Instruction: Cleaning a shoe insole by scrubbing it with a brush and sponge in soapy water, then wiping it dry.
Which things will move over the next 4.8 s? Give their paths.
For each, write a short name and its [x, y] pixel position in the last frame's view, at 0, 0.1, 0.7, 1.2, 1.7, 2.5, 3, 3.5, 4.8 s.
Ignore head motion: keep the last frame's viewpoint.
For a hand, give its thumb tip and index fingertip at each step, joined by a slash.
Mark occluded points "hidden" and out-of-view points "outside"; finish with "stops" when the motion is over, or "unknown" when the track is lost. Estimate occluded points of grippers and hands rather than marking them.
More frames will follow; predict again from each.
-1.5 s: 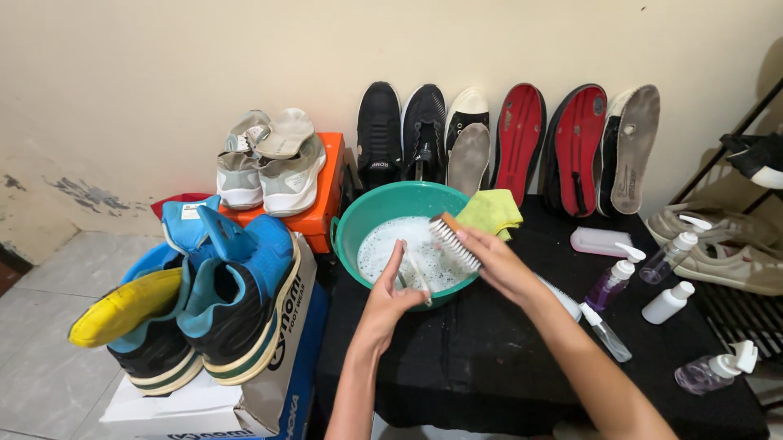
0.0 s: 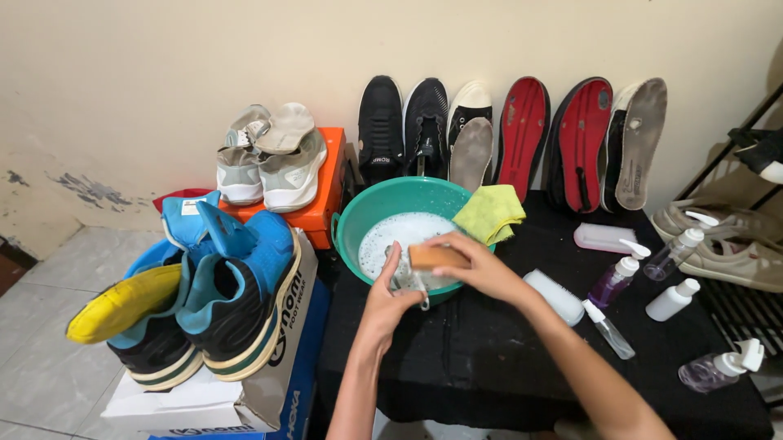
wooden scrub brush with white bristles: [437, 258] [441, 248] [432, 267] [429, 267] [430, 269] [466, 236] [474, 248] [456, 285] [476, 243]
wet white shoelace: [411, 282] [410, 278] [401, 281] [402, 283] [399, 281] [417, 275] [423, 286] [423, 291] [445, 270]
left hand: [421, 297]/[396, 244] [421, 298]/[393, 244] [415, 297]/[387, 243] [415, 296]/[385, 240] [417, 297]/[388, 239] [415, 271]/[419, 256] [436, 293]/[428, 259] [441, 294]/[427, 240] [437, 287]/[435, 265]
right hand: [433, 273]/[423, 245] [435, 265]/[429, 235] [427, 281]/[414, 257] [424, 282]/[411, 259] [425, 278]/[412, 257] [461, 230]/[465, 214] [472, 242]/[468, 231] [454, 286]/[449, 285] [471, 227]/[457, 237]

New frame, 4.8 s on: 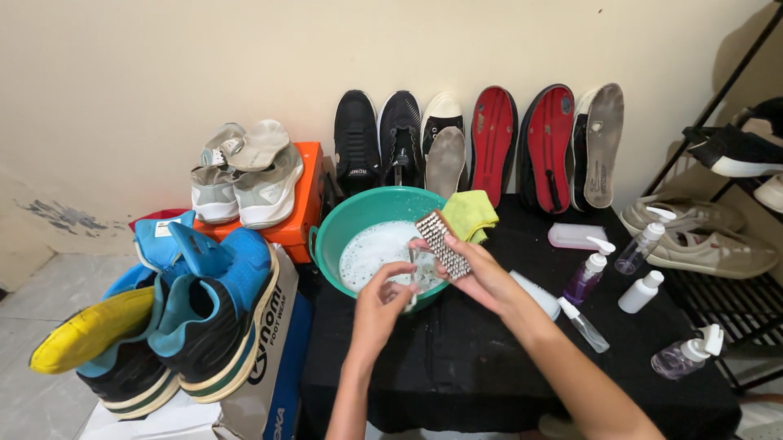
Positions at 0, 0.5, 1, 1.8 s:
wooden scrub brush with white bristles: [443, 244] [443, 246] [496, 273] [497, 330]
wet white shoelace: [422, 273] [426, 280] [403, 281] [409, 265]
left hand: [416, 290]/[413, 268] [424, 316]/[430, 271] [417, 295]/[387, 247] [421, 275]/[387, 229]
right hand: [444, 230]/[431, 240] [448, 241]/[426, 236] [496, 265]/[493, 262] [574, 255]/[620, 238]

